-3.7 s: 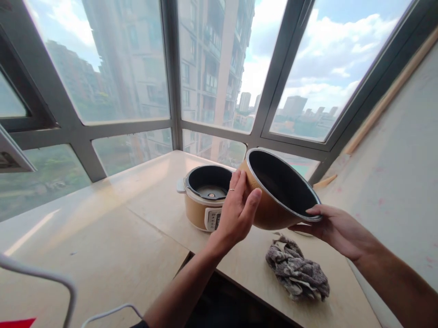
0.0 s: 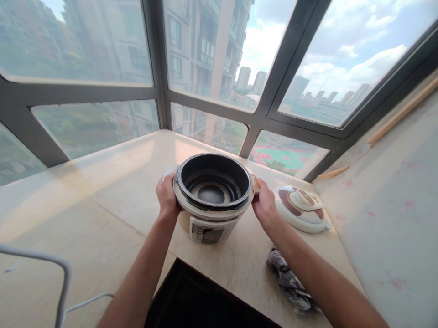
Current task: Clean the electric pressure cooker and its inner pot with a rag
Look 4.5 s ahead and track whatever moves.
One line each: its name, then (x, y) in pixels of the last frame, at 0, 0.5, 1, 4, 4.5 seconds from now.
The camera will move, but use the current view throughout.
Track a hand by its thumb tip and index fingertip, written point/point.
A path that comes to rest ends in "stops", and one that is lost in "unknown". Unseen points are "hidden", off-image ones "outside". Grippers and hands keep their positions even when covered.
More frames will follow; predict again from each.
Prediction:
gold inner pot with black lining: (214, 183) (227, 197) (254, 212) (257, 217) (257, 217)
gold and white pressure cooker body: (212, 208) (228, 220) (253, 235) (275, 247) (267, 251)
white and maroon cooker lid: (300, 209) (300, 209) (300, 209) (316, 190) (341, 192)
left hand: (174, 174)/(174, 178) (191, 177)/(193, 181) (212, 188)/(212, 193) (224, 194)/(219, 203) unknown
right hand: (257, 180)/(254, 181) (280, 199)/(274, 195) (308, 216)/(301, 211) (322, 177)/(331, 181) (365, 161)/(367, 168)

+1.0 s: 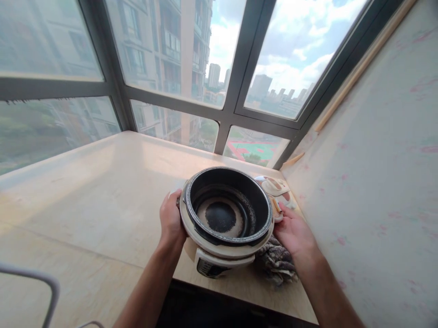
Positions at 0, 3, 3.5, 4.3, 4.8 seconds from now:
gold and white pressure cooker body: (224, 231) (236, 236) (233, 241) (227, 249) (227, 249)
white and maroon cooker lid: (275, 190) (280, 177) (293, 176) (248, 197) (242, 202)
left hand: (181, 191)/(182, 196) (194, 195)/(190, 206) unknown
right hand: (274, 202)/(268, 199) (284, 165)/(291, 167) (307, 147)/(311, 153) (248, 168)/(262, 167) (242, 174)/(256, 173)

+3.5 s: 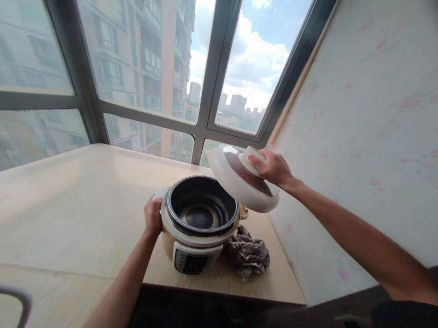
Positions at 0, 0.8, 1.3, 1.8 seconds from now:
white and maroon cooker lid: (243, 178) (211, 196) (207, 200) (206, 203)
right hand: (248, 156)/(256, 160) (208, 173)/(221, 172) (204, 178)/(218, 178) (203, 183)/(218, 179)

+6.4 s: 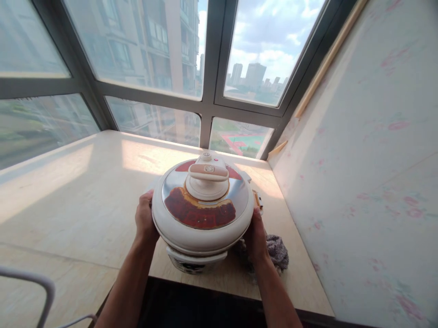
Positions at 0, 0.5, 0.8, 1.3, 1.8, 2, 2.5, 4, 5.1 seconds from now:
gold and white pressure cooker body: (201, 239) (208, 243) (239, 247) (269, 243) (277, 238) stops
white and maroon cooker lid: (203, 198) (210, 201) (243, 204) (279, 202) (286, 199) (290, 201) (295, 201) stops
right hand: (254, 207)/(239, 198) (260, 203)/(251, 201) (287, 207)/(279, 207) (328, 208)/(309, 199) (337, 215)/(321, 207) (349, 246)/(346, 249) (215, 247)/(214, 259) (210, 240)/(208, 248) (210, 240)/(208, 247)

